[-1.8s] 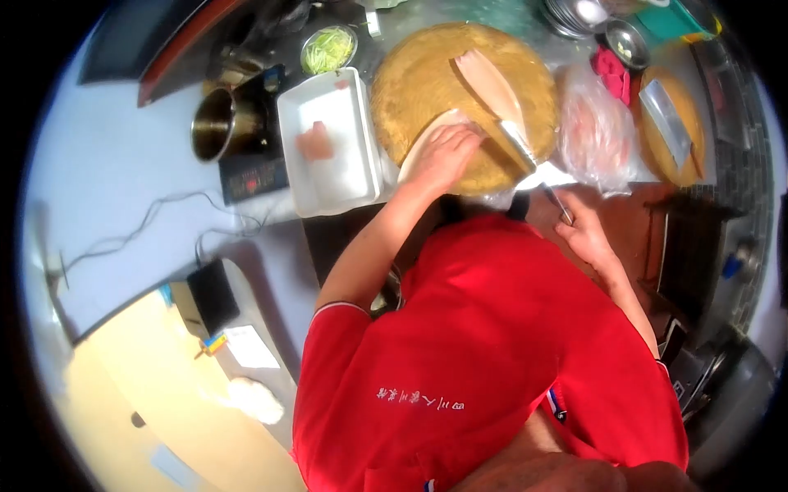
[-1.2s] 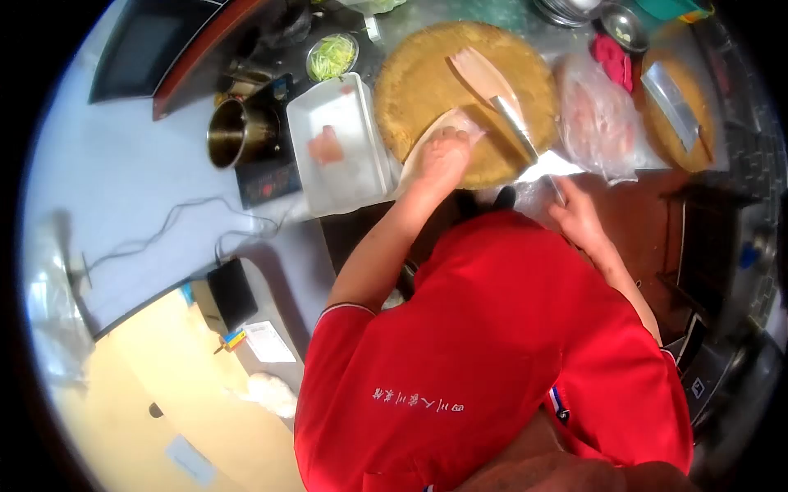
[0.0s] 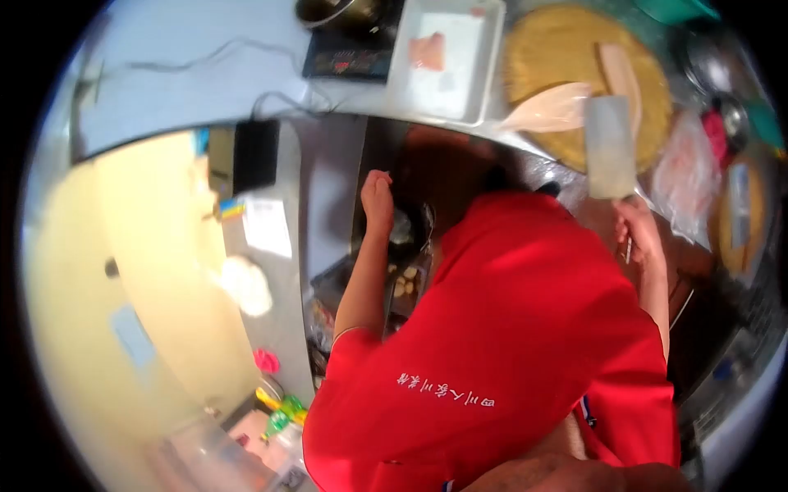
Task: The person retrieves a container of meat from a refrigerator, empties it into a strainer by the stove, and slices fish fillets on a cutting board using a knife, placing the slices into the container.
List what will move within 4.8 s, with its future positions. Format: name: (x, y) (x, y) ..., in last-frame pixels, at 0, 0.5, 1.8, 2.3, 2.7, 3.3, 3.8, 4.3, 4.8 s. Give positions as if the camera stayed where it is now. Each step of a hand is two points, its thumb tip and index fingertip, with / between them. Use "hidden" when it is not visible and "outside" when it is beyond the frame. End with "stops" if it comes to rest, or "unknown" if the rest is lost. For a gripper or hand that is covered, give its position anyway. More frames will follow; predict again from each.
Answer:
steel cleaver: (611, 150) (609, 144) (578, 104) (577, 102) (576, 112) (575, 103) (574, 104) (571, 108) (583, 95)
pale fish fillet: (549, 109) (549, 109) (518, 103) (515, 103) (587, 93) (590, 94) (588, 94) (585, 96) (577, 104)
left hand: (379, 181)/(387, 182) (402, 185)/(400, 172) (574, 123)/(585, 104) (572, 127)/(584, 106) (570, 125)/(582, 107) (565, 127)/(577, 112) (561, 125)/(573, 111) (560, 127)/(570, 112) (555, 119)/(567, 107)
right hand: (615, 200)/(620, 203) (612, 203)/(617, 199) (587, 149)/(608, 139) (588, 146)/(606, 136) (586, 158)/(606, 148) (586, 145)/(603, 137) (584, 148)/(602, 139) (581, 154)/(600, 144) (599, 136)/(608, 134)

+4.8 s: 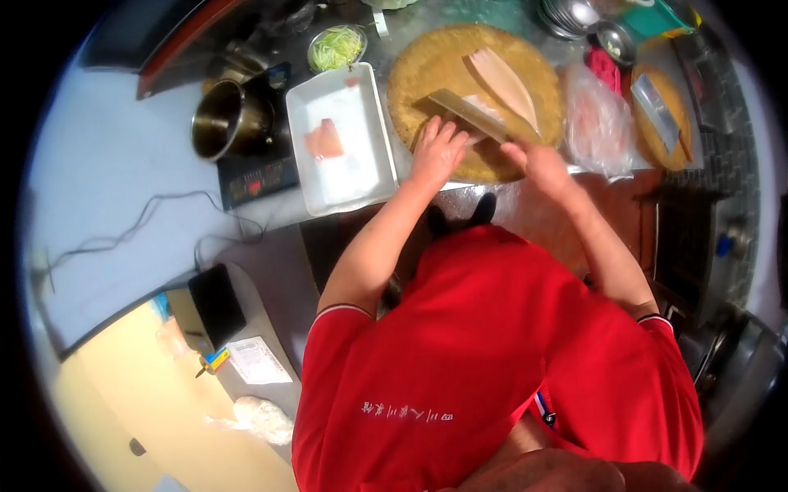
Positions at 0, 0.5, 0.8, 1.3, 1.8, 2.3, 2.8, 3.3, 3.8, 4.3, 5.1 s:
steel cleaver: (473, 117) (480, 138) (474, 127) (469, 128) (464, 132) (457, 133) (460, 137) (459, 141) (455, 143) (454, 147) (455, 159)
pale fish fillet: (472, 127) (483, 112) (483, 108) (480, 110) (479, 112) (478, 114) (478, 116) (479, 119) (477, 122) (476, 122) (469, 122)
left hand: (458, 151)/(464, 135) (470, 148)/(474, 131) (471, 150)/(474, 130) (466, 151)/(470, 132) (463, 152)/(467, 136) (460, 156)/(463, 142) (457, 158)/(461, 141) (456, 158)/(459, 140) (450, 157)/(455, 139) (447, 160)/(451, 141) (435, 167)/(443, 149)
right hand: (503, 148)/(510, 138) (506, 177)/(519, 157) (503, 161)/(515, 145) (498, 164)/(509, 146) (495, 166)/(504, 147) (486, 168)/(497, 149) (490, 171)/(500, 152) (489, 178)/(499, 157) (487, 178)/(498, 161) (486, 186)/(496, 165) (488, 199)/(497, 176)

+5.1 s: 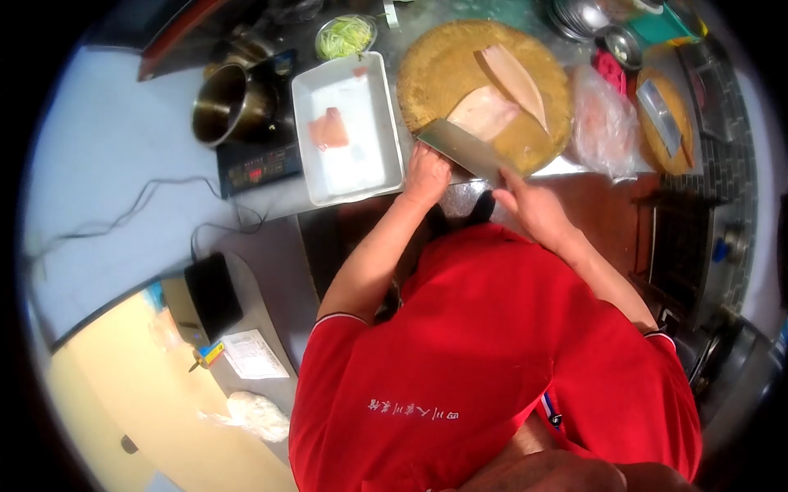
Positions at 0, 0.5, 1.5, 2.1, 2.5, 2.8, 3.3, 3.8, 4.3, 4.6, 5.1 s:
steel cleaver: (465, 151) (465, 153) (455, 155) (455, 159) (456, 164) (453, 163) (465, 165) (541, 131) (502, 117) (508, 124) (501, 125)
pale fish fillet: (480, 116) (479, 115) (475, 116) (476, 118) (474, 120) (473, 118) (479, 117) (491, 124) (506, 159) (508, 163) (503, 167)
left hand: (443, 160)/(453, 142) (444, 160)/(451, 145) (441, 166)/(449, 150) (438, 172)/(445, 153) (434, 171)/(444, 154) (434, 169)/(442, 153) (438, 161)/(440, 146) (488, 150)/(485, 148) (499, 142)/(508, 123) (505, 144)/(515, 118) (495, 148)/(504, 126)
right hand: (498, 193)/(507, 171) (498, 193)/(507, 171) (490, 191)/(495, 173) (492, 197)/(497, 176) (495, 200)/(498, 181) (494, 196)/(495, 184) (515, 193)/(508, 184) (565, 179)/(556, 174) (528, 159)/(535, 146) stops

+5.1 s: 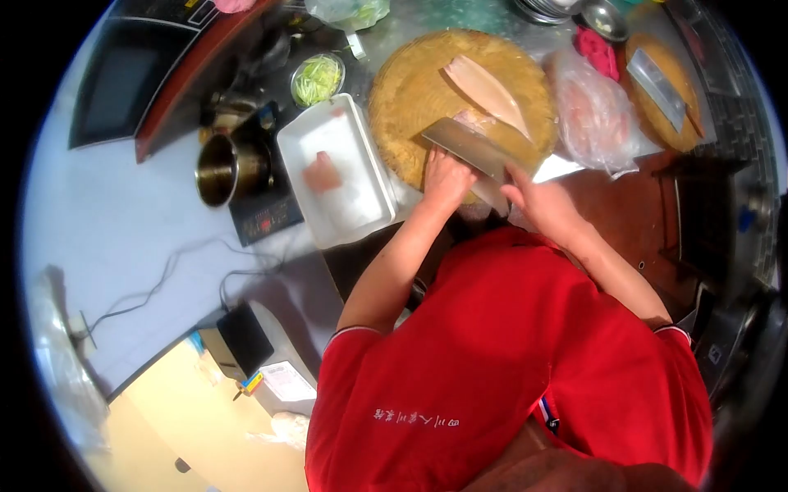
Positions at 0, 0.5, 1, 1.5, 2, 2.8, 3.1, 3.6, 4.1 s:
steel cleaver: (470, 150) (465, 149) (454, 145) (449, 146) (452, 154) (459, 170) (455, 163) (455, 166) (462, 175)
pale fish fillet: (486, 188) (484, 185) (479, 180) (470, 128) (468, 132) (468, 137) stops
left hand: (476, 169)/(480, 145) (472, 174)/(477, 154) (472, 172)/(475, 152) (471, 174)/(473, 157) (469, 179)/(471, 162) (464, 187)/(469, 177) (465, 186)/(469, 177) (465, 190)/(469, 178) (467, 194)/(471, 183)
right hand: (505, 188)/(512, 166) (499, 187)/(506, 169) (491, 178)/(495, 157) (487, 180)/(491, 156) (492, 188)/(496, 165) (499, 204)/(504, 182) (492, 194)/(496, 172) (491, 198)/(496, 176) (500, 209)/(505, 190)

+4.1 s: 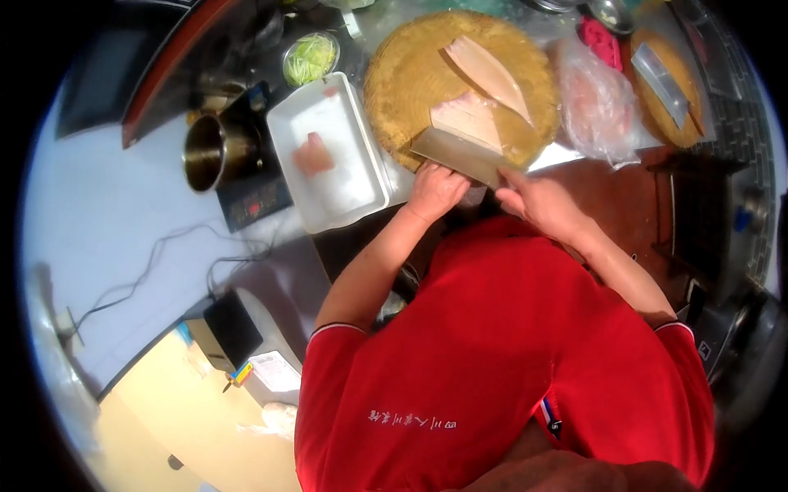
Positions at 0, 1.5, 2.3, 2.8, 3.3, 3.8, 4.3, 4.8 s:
steel cleaver: (462, 157) (465, 164) (476, 165) (478, 165) (514, 135) (482, 137) (468, 115) (502, 175)
pale fish fillet: (468, 122) (471, 128) (471, 130) (470, 129) (470, 133) (473, 141) stops
left hand: (466, 178)/(470, 167) (466, 178)/(474, 166) (469, 177)/(469, 175) (469, 177)/(472, 173) (483, 178)/(485, 173) (457, 126)/(459, 119) stops
right hand: (502, 194)/(506, 175) (507, 201)/(508, 185) (515, 191)/(514, 202) (518, 188)/(528, 214) (535, 202)/(535, 184) (505, 188)/(516, 183) (491, 161)/(503, 158) (524, 230)/(535, 221)

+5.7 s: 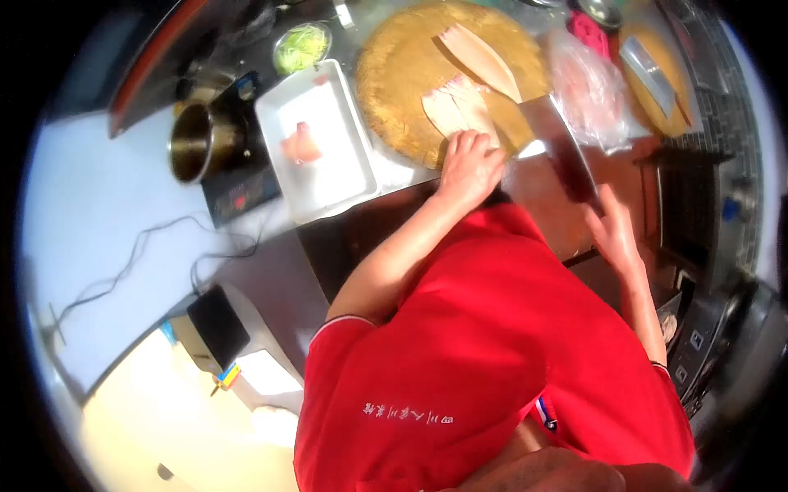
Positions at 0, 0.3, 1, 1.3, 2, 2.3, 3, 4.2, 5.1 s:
steel cleaver: (561, 150) (503, 100) (434, 108) (432, 100) (432, 106) (428, 90) (440, 135) (453, 111) (445, 142)
pale fish fillet: (462, 114) (455, 123) (454, 128) (457, 133) (451, 135) (452, 137) (453, 135) (467, 99) (467, 99)
small cut fish pieces: hidden hidden hidden hidden hidden hidden hidden (405, 132) (297, 151)
left hand: (501, 168)/(497, 157) (480, 171)/(476, 165) (472, 169)/(463, 166) (460, 161)/(449, 168) (441, 178)/(431, 173) (456, 173)/(449, 174) (457, 167)/(460, 167) (406, 138)/(402, 137) (321, 148)/(320, 148)
right hand: (584, 206)/(595, 199) (563, 136)/(564, 123) (489, 104)/(484, 94) (483, 91)/(468, 83) (489, 105)/(483, 93) (495, 112)/(492, 100) (503, 143)/(498, 133) (497, 159)/(503, 145) (486, 181)/(491, 168)

